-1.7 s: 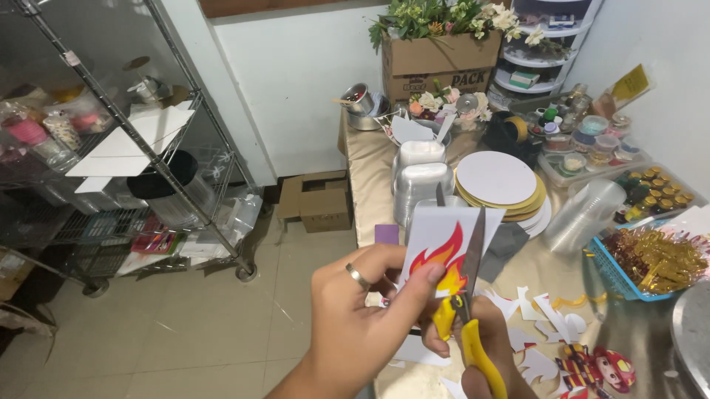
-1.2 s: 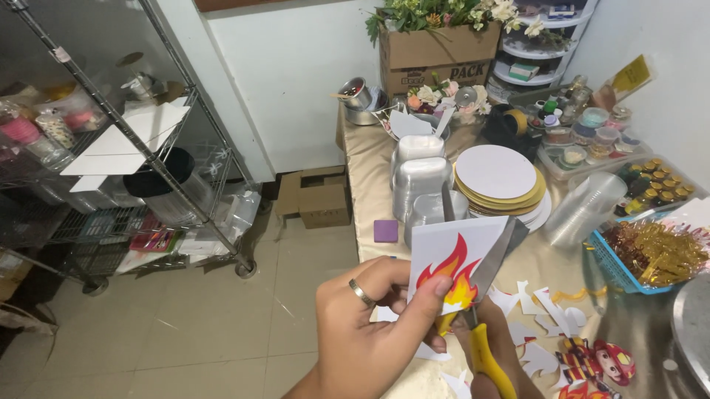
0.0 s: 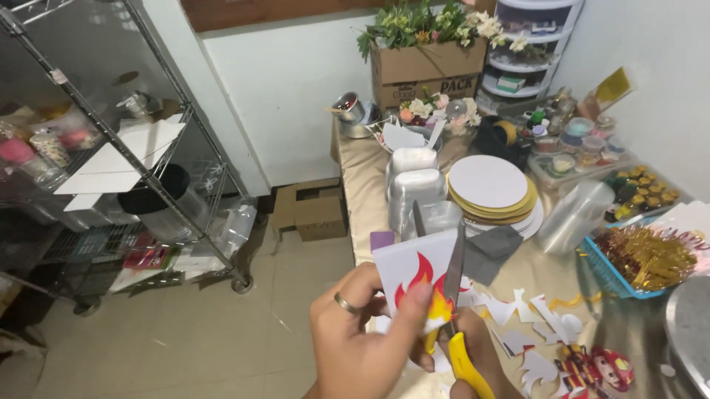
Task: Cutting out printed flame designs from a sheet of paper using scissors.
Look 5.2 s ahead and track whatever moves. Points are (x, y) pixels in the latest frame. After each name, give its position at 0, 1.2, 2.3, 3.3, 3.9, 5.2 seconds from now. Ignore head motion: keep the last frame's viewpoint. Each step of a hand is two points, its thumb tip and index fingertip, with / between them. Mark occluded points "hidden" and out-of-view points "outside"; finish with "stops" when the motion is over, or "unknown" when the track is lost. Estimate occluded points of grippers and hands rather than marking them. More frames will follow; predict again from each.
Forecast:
yellow-handled scissors: (448, 323) (454, 334) (458, 337) (449, 312) (534, 236) (562, 266)
white paper piece with printed flame: (420, 284) (423, 290) (427, 300) (422, 274) (436, 259) (453, 262)
left hand: (426, 291)/(420, 281) (426, 295)/(427, 284) (430, 297)/(436, 297) (424, 283)/(425, 268) (426, 266)/(424, 234) (445, 286)/(427, 243)
right hand: (467, 395)/(431, 320) (473, 394)/(434, 321) (456, 393)/(441, 314) (434, 368)/(435, 340) (480, 271)/(489, 245) (478, 286)/(494, 271)

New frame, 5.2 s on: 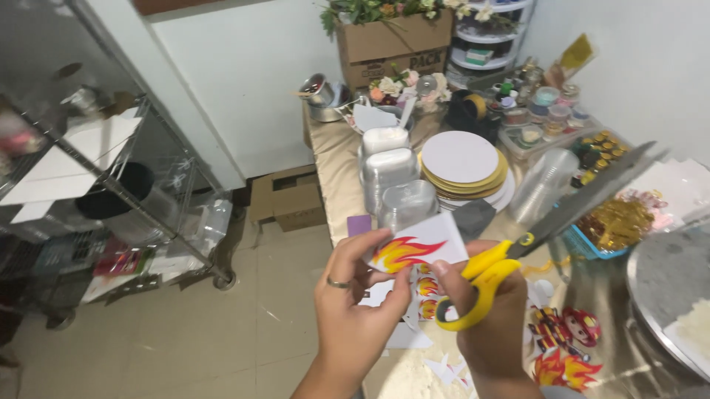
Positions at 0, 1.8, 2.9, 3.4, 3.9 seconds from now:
yellow-handled scissors: (524, 242) outside outside outside outside
white paper piece with printed flame: (416, 247) (524, 339) (339, 290) (397, 350) (417, 381)
right hand: (443, 268)/(459, 252) (547, 387)/(576, 380) outside outside outside

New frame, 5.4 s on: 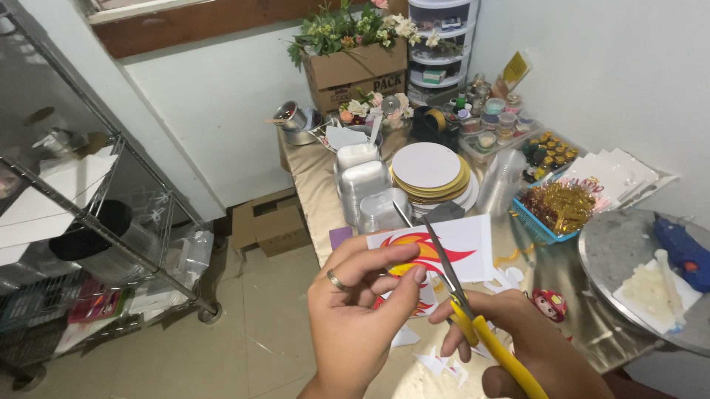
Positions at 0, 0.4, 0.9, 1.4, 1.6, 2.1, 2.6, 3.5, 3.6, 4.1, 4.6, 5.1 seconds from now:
yellow-handled scissors: (461, 305) (464, 298) (488, 291) (510, 295) (503, 285) (507, 302) (507, 302) (505, 282) (507, 281) (503, 287) (478, 287) (476, 278)
white paper piece with printed flame: (430, 252) (430, 248) (446, 243) (490, 248) (480, 228) (487, 243) (498, 238) (496, 232) (496, 231) (492, 228) (470, 224) (469, 220)
left hand: (417, 276)/(410, 251) (415, 275)/(408, 250) (428, 268)/(425, 243) (464, 268)/(467, 242) (457, 253)/(462, 230) (465, 256)/(465, 236) (482, 255)/(476, 230) (472, 246)/(474, 225) (473, 245)/(474, 222) (467, 243)/(467, 219) (452, 242)/(451, 218) (451, 237)/(450, 216)
right hand: (478, 379)/(436, 318) (475, 382)/(440, 320) (497, 384)/(478, 314) (507, 356)/(491, 310) (501, 352)/(484, 301) (519, 363)/(481, 309) (517, 293)/(478, 304) (507, 346)/(500, 274) (517, 349)/(503, 278) (515, 344)/(488, 290) (488, 348)/(471, 285) (495, 301)/(466, 283)

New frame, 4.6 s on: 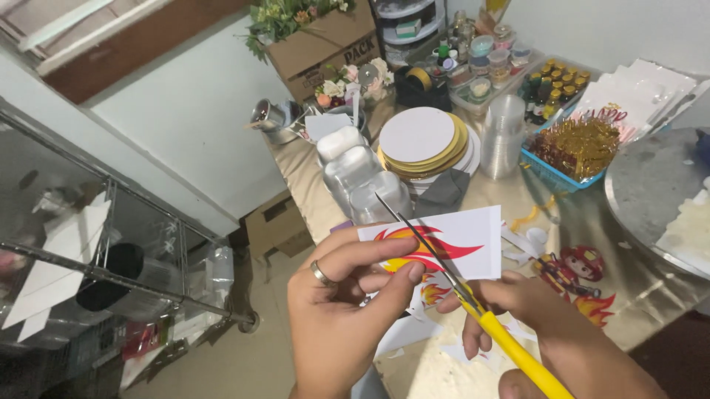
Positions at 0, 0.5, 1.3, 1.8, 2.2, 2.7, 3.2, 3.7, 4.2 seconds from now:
yellow-handled scissors: (470, 303) (468, 291) (484, 296) (506, 299) (505, 301) (511, 305) (514, 305) (529, 310) (534, 311)
white paper piece with printed flame: (433, 245) (435, 235) (451, 234) (474, 232) (481, 240) (484, 246) (484, 249) (499, 253) (521, 266)
left hand: (416, 272)/(407, 244) (417, 262)/(409, 236) (430, 255)/(411, 235) (442, 256)/(409, 216) (446, 268)/(411, 220) (452, 274)/(415, 228) (455, 275)/(408, 221) (450, 279)/(450, 278) (462, 283)/(457, 292)
right hand: (491, 382)/(463, 300) (492, 319)/(458, 297) (510, 322)/(484, 314) (549, 383)/(508, 306) (547, 392)/(502, 310) (537, 378)/(510, 309) (540, 384)/(512, 327) outside/(520, 328) outside/(525, 325)

